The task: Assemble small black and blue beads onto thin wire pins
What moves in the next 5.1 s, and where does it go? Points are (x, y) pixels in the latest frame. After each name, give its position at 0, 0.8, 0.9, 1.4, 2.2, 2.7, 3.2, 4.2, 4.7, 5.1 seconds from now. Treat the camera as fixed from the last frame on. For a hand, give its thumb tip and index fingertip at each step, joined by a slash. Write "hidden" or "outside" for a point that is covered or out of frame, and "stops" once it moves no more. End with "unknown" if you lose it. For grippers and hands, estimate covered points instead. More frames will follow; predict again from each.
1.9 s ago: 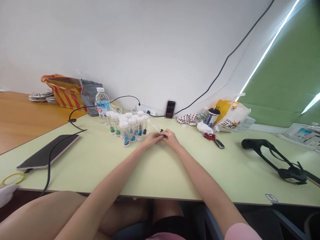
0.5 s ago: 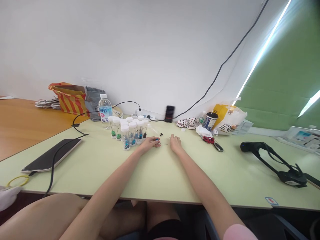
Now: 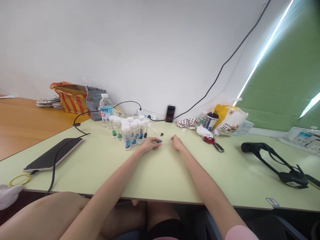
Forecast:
thin wire pin: (170, 139) (163, 138) (161, 138) (158, 135) stops
right hand: (173, 144)/(171, 140) (164, 137)/(164, 137) (163, 138)/(163, 137) (165, 137)/(164, 136) (174, 135)/(174, 132) (178, 133)/(177, 134) (176, 137)/(174, 138) (171, 139)/(169, 137) stops

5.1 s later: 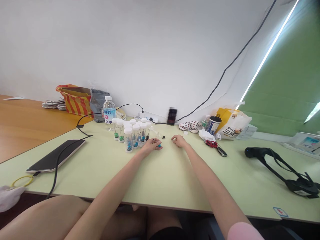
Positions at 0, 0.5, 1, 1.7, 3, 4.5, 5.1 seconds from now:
right hand: (173, 142)/(171, 141) (174, 143)/(172, 141) (175, 143)/(172, 142) (175, 142)/(172, 142) (171, 143)/(169, 143) (166, 145)/(162, 145) (166, 146)/(164, 147)

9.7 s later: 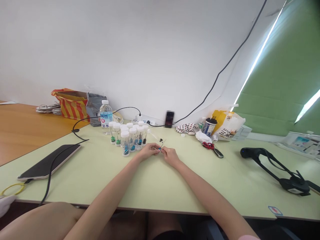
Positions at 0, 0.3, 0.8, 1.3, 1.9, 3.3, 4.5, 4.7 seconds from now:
small black bead: (161, 140) (161, 140) (161, 140) (163, 142) (165, 145) (164, 151) stops
thin wire pin: (162, 145) (162, 145) (158, 141) (157, 139) (162, 147) hidden hidden hidden
right hand: (163, 151)/(161, 153) (163, 151)/(161, 154) (166, 149)/(166, 151) (162, 140)/(163, 138) (165, 146)/(166, 145) (160, 154)/(162, 152) (162, 151)/(162, 150) (163, 147)/(161, 152)

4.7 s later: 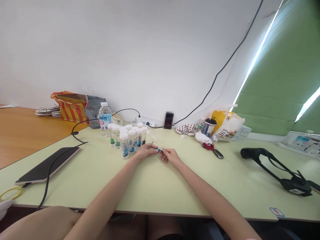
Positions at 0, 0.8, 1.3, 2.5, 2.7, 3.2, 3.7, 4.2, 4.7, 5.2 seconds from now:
right hand: (163, 149)/(161, 154) (163, 149)/(162, 151) (162, 148)/(162, 154) (162, 150)/(162, 152) (163, 148)/(161, 155) (162, 153)/(161, 151) (160, 155)/(160, 155) (161, 155)/(160, 151) (162, 153)/(161, 150) (162, 151)/(161, 153)

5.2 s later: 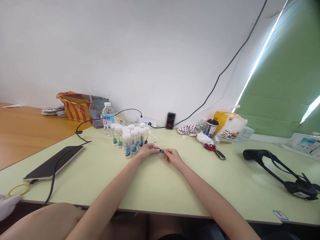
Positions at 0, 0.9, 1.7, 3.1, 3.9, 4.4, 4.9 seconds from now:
blue bead: (161, 151) (161, 152) (162, 152) (162, 152) (163, 154) (175, 142) (167, 144)
small black bead: (162, 151) (162, 152) (163, 153) (163, 153) (165, 153) (177, 141) (170, 143)
thin wire pin: hidden hidden hidden hidden (166, 151) (180, 141) (173, 143)
clear open plastic vial: (154, 137) (154, 137) (154, 137) (154, 137) (160, 140) (164, 142) (162, 145)
left hand: (159, 151)/(157, 150) (159, 152)/(158, 151) (159, 152)/(159, 151) (160, 151)/(159, 150) (155, 144)/(162, 138) (166, 146)/(170, 142) (168, 147)/(169, 135)
right hand: (164, 151)/(163, 153) (164, 151)/(164, 147) (164, 150)/(164, 147) (164, 150)/(165, 146) (170, 146)/(166, 149) (186, 138)/(180, 139) (180, 138)/(174, 141)

